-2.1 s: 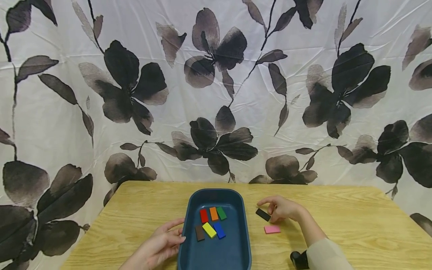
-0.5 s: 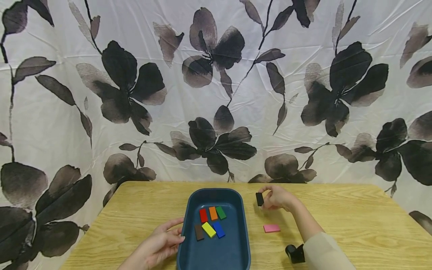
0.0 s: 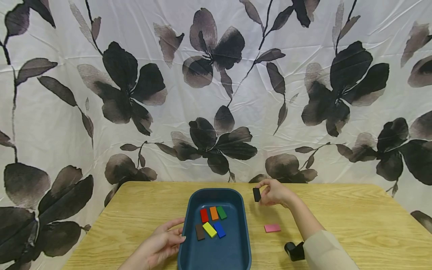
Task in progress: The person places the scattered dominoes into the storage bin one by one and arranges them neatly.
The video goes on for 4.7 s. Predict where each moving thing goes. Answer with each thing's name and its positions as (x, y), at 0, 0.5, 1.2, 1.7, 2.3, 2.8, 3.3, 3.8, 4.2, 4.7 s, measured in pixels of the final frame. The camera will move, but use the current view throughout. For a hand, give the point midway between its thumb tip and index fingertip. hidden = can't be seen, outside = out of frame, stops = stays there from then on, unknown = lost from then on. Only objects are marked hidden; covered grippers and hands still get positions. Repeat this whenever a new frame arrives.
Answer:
black domino: (257, 194) (252, 192) (242, 194) (237, 199) (232, 205) (231, 209) (230, 213) (229, 214) (228, 226) (228, 226)
right hand: (251, 195) (246, 193) (237, 195) (230, 200) (226, 205) (225, 210) (224, 213) (224, 214) (225, 213) (235, 203)

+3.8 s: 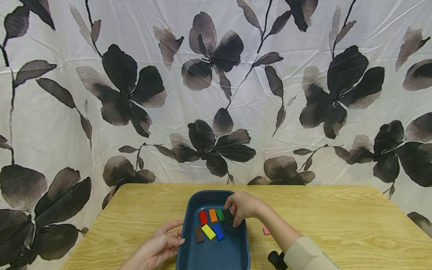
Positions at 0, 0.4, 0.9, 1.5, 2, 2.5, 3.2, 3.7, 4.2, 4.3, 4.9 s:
black domino: (228, 216) (227, 228) stops
pink domino: (267, 231) (267, 231) (267, 231) (267, 231) (267, 231) (271, 229) (270, 229) (270, 228) (271, 225) (270, 224) (266, 221)
right hand: (223, 216) (224, 215) (234, 205) (257, 210) (266, 224) (264, 227) (261, 231) (263, 229) (263, 227) (264, 227) (259, 224)

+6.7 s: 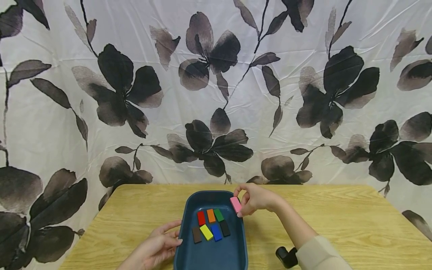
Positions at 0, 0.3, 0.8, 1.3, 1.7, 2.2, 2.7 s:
pink domino: (236, 204) (229, 204) (217, 204) (205, 209) (197, 219) (195, 239) (199, 252)
right hand: (230, 206) (224, 205) (211, 206) (200, 211) (192, 219) (191, 238) (190, 236)

